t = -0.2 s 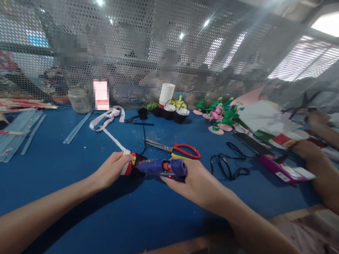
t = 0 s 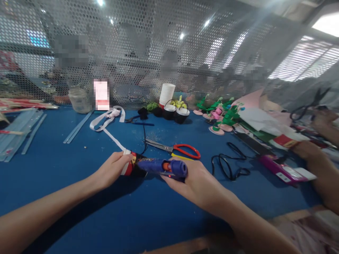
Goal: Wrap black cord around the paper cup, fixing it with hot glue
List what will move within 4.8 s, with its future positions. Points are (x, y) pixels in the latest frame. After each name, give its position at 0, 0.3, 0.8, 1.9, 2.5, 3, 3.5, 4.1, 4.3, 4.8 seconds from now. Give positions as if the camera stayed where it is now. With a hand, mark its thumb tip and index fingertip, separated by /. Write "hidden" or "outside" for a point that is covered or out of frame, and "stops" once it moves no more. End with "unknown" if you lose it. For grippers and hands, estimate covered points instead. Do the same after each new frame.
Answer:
blue hot glue gun: (164, 169) (166, 165) (166, 167) (169, 161) (169, 154) (169, 154) (167, 165) (164, 174) (164, 174) (171, 147)
left hand: (135, 154)/(135, 165) (135, 155)/(133, 168) (136, 156)/(132, 169) (133, 160)/(126, 172) (134, 162)/(126, 174) (133, 162)/(126, 173) (135, 158)/(129, 170) (136, 156)/(133, 168) (135, 156)/(133, 168) (133, 156)/(128, 168)
right hand: (166, 175)/(172, 178) (167, 172)/(171, 177) (166, 174)/(170, 177) (168, 169)/(171, 172) (168, 164)/(173, 168) (168, 164)/(173, 168) (167, 172)/(169, 176) (168, 180)/(174, 184) (167, 180)/(174, 185) (169, 157)/(172, 164)

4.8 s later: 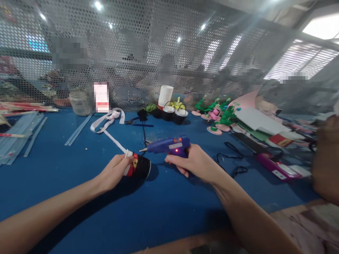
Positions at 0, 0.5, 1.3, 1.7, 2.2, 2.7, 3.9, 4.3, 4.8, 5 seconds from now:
red and white paper cup wrapped in black: (137, 166) (134, 166) (143, 174) (143, 175) (139, 175) (146, 181) (148, 181) (138, 161) stops
blue hot glue gun: (171, 147) (175, 131) (181, 139) stops
black cord: (144, 134) (144, 134) (143, 144) (151, 143) (160, 145) (155, 147) (147, 150) (149, 143) (145, 140) (145, 141)
left hand: (134, 156)/(130, 168) (131, 153)/(134, 158) (140, 174)/(133, 189) (141, 165)/(135, 180) (139, 161)/(140, 166) (145, 169)/(142, 182) (145, 175)/(138, 190) (134, 154)/(138, 156) (132, 154)/(139, 152) (133, 156)/(140, 154)
right hand: (169, 156)/(172, 163) (173, 134)/(178, 141) (141, 149)/(139, 165) (146, 148)/(147, 153) (157, 143)/(158, 149) (153, 143)/(156, 150) (143, 157)/(149, 163) (152, 144)/(152, 152) (144, 163)/(144, 144) (144, 163)/(144, 145)

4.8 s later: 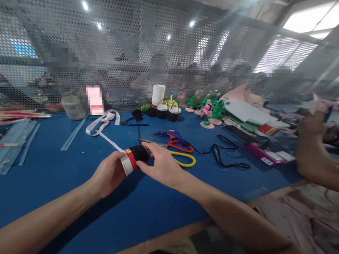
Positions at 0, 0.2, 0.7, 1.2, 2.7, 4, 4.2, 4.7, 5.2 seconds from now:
red and white paper cup wrapped in black: (135, 157) (135, 159) (135, 159) (135, 160) (135, 166) (134, 168) (132, 165) stops
blue hot glue gun: (173, 135) (173, 135) (173, 135) (173, 135) (173, 135) (168, 125) (168, 126) (160, 156) (160, 161)
black cord: (140, 140) (140, 141) (139, 141) (140, 141) (138, 141) (133, 138) stops
left hand: (128, 154)/(135, 151) (129, 155)/(136, 153) (129, 156)/(137, 154) (128, 156)/(135, 153) (134, 155)/(135, 165) (135, 157)/(130, 173) (133, 155)/(127, 171) (131, 151)/(128, 168) (131, 152)/(128, 168)
right hand: (140, 161)/(139, 143) (140, 161)/(140, 144) (140, 162)/(140, 146) (141, 161)/(140, 146) (137, 176)/(135, 156) (170, 129)/(171, 129) (165, 135)/(165, 138) (159, 165)/(160, 165) (160, 168)/(166, 171)

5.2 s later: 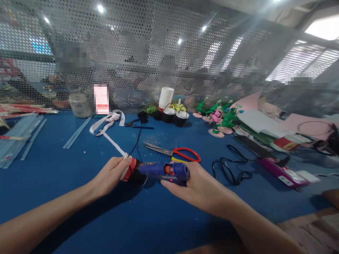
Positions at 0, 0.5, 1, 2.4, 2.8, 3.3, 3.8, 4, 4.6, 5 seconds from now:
blue hot glue gun: (166, 171) (165, 174) (165, 175) (170, 165) (169, 162) (170, 164) (168, 173) (170, 163) (170, 158) (170, 159)
left hand: (134, 157)/(129, 174) (134, 157)/(131, 174) (135, 157)/(130, 174) (133, 161)/(123, 177) stops
right hand: (166, 179)/(172, 183) (165, 183)/(173, 187) (165, 182)/(175, 186) (166, 175)/(169, 178) (166, 174)/(170, 177) (166, 175)/(170, 178) (167, 182)/(177, 186) (167, 174)/(173, 179) (167, 171)/(172, 178) (168, 170)/(173, 179)

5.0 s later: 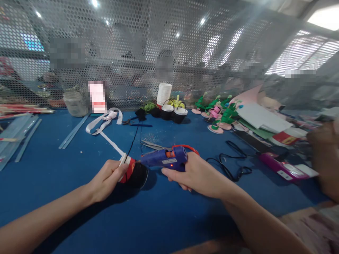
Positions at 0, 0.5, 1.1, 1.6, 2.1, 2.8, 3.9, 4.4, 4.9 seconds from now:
blue hot glue gun: (167, 158) (167, 162) (164, 176) (162, 179) (167, 167) (172, 135) stops
black cord: (134, 140) (134, 140) (134, 140) (134, 140) (134, 140) (134, 140) (134, 142) (147, 146) (146, 143)
left hand: (129, 163)/(119, 179) (129, 163)/(119, 180) (131, 158)/(126, 177) (131, 159)/(126, 177) (131, 160)/(126, 178) (130, 162)/(121, 180) (132, 165)/(123, 181) (134, 163)/(131, 175) (134, 167)/(128, 180)
right hand: (165, 170)/(171, 178) (165, 173)/(171, 178) (165, 185)/(175, 189) (164, 188)/(174, 193) (165, 176)/(173, 181) (170, 142)/(172, 145) (128, 146)/(131, 152) (147, 134)/(150, 142) (143, 137)/(147, 146)

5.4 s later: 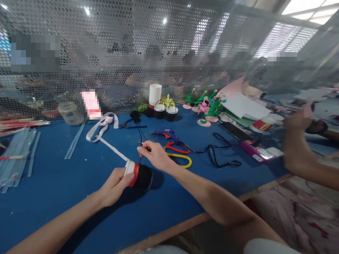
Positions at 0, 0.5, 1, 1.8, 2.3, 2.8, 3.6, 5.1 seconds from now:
red and white paper cup wrapped in black: (139, 175) (137, 174) (138, 160) (134, 157) (132, 160) (131, 159) (126, 153) (126, 154)
blue hot glue gun: (167, 134) (167, 134) (167, 134) (167, 134) (167, 134) (164, 133) (151, 147) (147, 154)
black cord: (141, 146) (136, 145) (137, 135) (136, 138) (131, 133) stops
left hand: (134, 172)/(126, 185) (131, 174)/(122, 187) (132, 156)/(123, 168) (131, 149)/(132, 157) (133, 153)/(127, 163) (131, 154)/(125, 164) (124, 146)/(123, 156) (125, 148)/(123, 158)
right hand: (138, 148)/(142, 154) (133, 153)/(138, 159) (134, 142)/(140, 148) (135, 166)/(134, 147) (143, 144)/(138, 141) (166, 134)/(166, 132) (148, 153)/(149, 155) (148, 157)/(150, 161)

